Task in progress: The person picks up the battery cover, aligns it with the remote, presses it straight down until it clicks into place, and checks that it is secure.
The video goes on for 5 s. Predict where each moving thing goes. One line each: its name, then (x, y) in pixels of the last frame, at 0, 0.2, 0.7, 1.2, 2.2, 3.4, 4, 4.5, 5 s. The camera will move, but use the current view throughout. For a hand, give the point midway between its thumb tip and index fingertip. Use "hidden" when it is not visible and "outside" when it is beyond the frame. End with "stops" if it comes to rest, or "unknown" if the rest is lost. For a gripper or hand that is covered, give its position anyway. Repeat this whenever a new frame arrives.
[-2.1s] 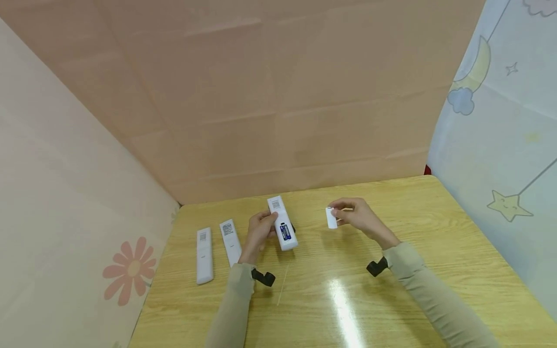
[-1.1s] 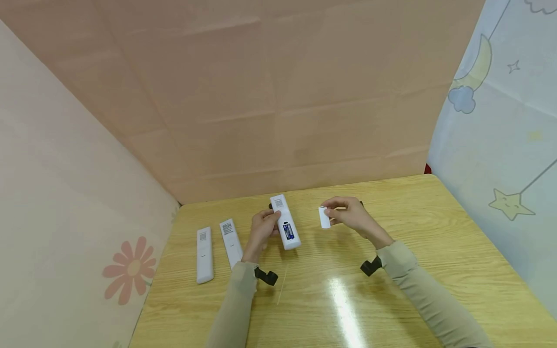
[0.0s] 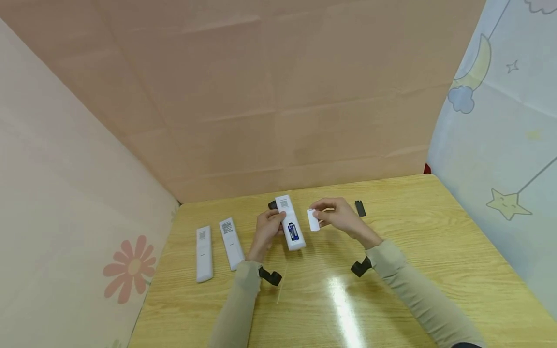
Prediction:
white battery cover: (313, 220) (311, 221) (305, 223) (302, 227) (298, 232) stops
right hand: (317, 213) (315, 214) (310, 217) (305, 220) (302, 224) (302, 227) stops

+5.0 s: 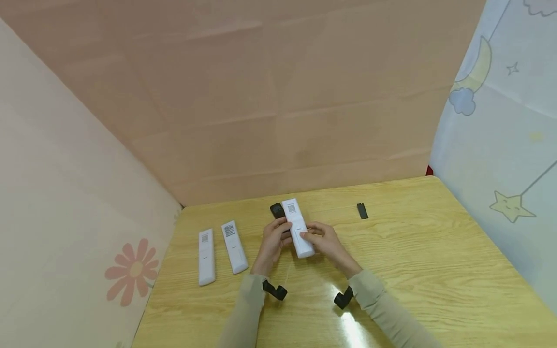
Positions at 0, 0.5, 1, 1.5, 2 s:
white remote control: (298, 228) (298, 227) (296, 227) (290, 228) (277, 229)
white battery cover: (300, 239) (300, 237) (300, 238) (293, 239) (281, 238)
left hand: (294, 221) (294, 221) (292, 221) (286, 223) (274, 224)

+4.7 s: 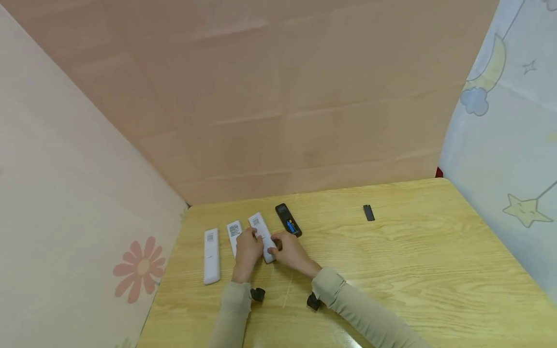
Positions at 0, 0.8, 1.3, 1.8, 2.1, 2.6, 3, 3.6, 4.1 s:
left hand: (261, 236) (262, 235) (264, 234) (278, 226) (283, 222) (294, 226) (293, 223) (290, 218) (290, 218)
right hand: (271, 248) (273, 247) (274, 245) (292, 227) (308, 216) (327, 209) (342, 204) (351, 200) (361, 200)

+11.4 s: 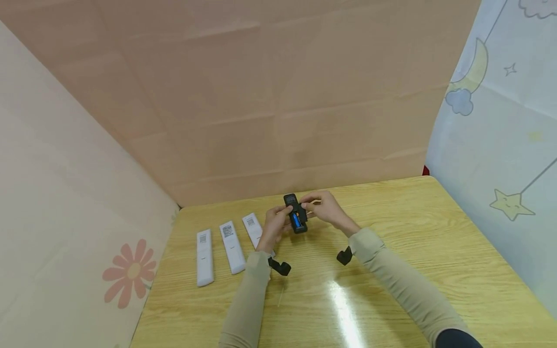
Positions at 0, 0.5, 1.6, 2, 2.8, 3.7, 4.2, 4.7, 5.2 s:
black remote control: (295, 214) (296, 214) (298, 212) (297, 211) (296, 212) (291, 213) (288, 214) (286, 216) (284, 217)
black battery cover: (302, 214) (300, 216) (300, 217) (299, 217) (298, 219) (293, 222) (291, 223) (289, 224) (287, 226)
left hand: (294, 207) (295, 206) (297, 204) (295, 205) (295, 205) (289, 206) (288, 208) (285, 210) (282, 213)
right hand: (305, 204) (302, 207) (302, 210) (301, 211) (302, 211) (298, 212) (296, 214) (293, 216) (291, 218)

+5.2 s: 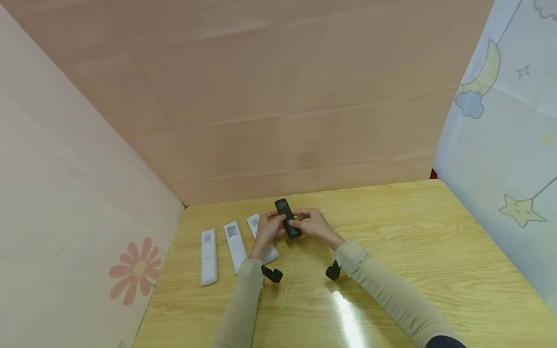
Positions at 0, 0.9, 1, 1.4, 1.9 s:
right hand: (295, 220) (293, 228) (293, 229) (293, 231) (292, 234)

